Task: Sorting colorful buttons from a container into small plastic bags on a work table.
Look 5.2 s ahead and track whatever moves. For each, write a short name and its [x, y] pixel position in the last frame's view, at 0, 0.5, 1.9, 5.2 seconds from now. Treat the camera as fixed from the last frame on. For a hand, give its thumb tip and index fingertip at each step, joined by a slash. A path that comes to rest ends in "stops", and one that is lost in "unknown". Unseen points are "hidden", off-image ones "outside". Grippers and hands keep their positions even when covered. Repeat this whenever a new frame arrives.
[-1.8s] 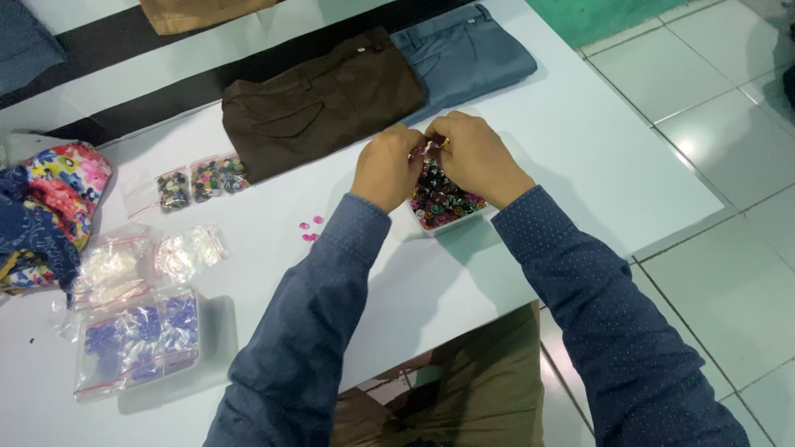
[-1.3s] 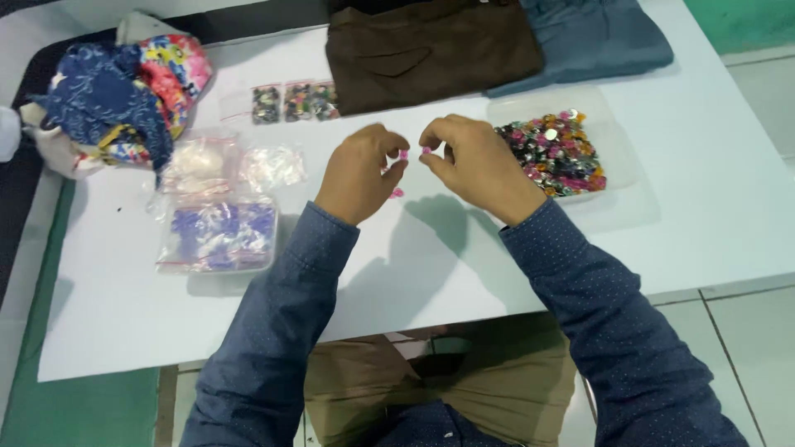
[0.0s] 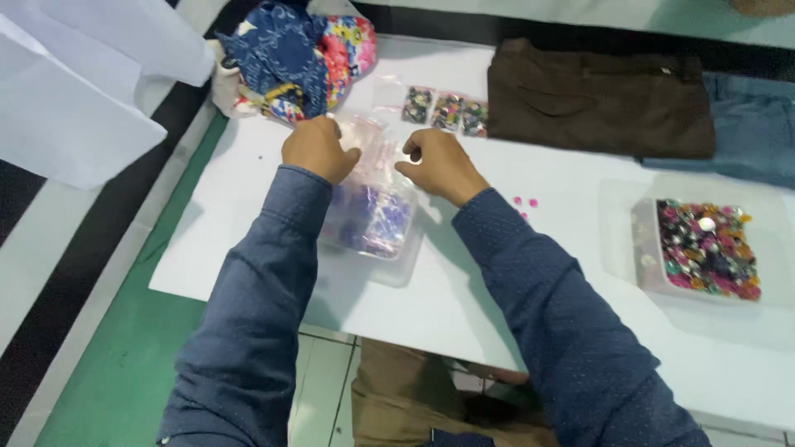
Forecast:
small clear plastic zip bag: hidden [351, 140] [397, 104] [381, 386]
left hand: [355, 151]/[337, 141] [354, 154]/[319, 138] [390, 122]/[386, 111] unknown
right hand: [403, 165]/[407, 151] [344, 166]/[371, 123] [413, 117]/[411, 109] [406, 397]/[395, 395]

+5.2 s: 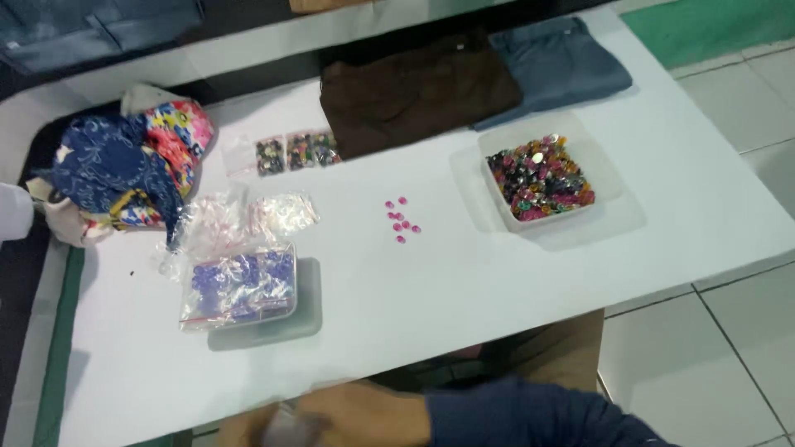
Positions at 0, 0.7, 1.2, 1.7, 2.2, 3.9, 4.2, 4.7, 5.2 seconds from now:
small clear plastic zip bag: [288, 427] [368, 248] [366, 256] [349, 239] [343, 214] [337, 402] [377, 239] [375, 175] [389, 171]
right hand: [313, 425]/[309, 427] [386, 251]/[380, 241] [385, 254]/[379, 238] [381, 245]/[374, 231] [355, 231]/[353, 197] [335, 387]/[313, 378] [393, 242]/[387, 231] [396, 171]/[394, 166] [402, 160]/[396, 162]

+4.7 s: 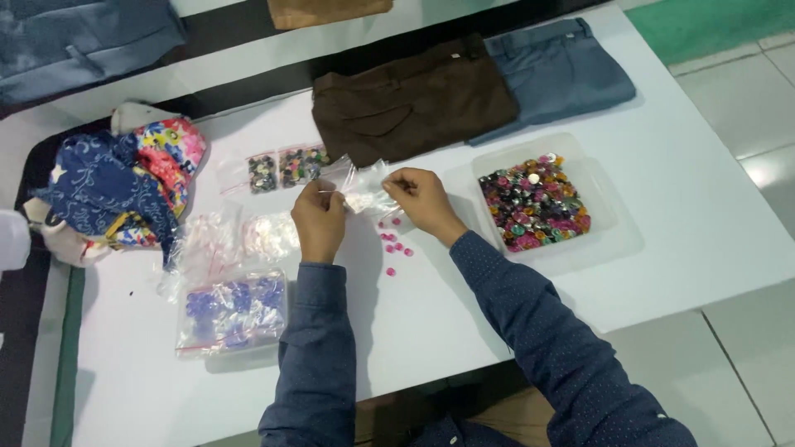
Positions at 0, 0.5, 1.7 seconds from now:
small clear plastic zip bag: [364, 189] [377, 186] [372, 167]
left hand: [336, 195]/[333, 187] [365, 189]/[368, 191] [357, 181]/[360, 179]
right hand: [385, 185]/[383, 180] [390, 177]/[384, 178] [386, 157]/[390, 142]

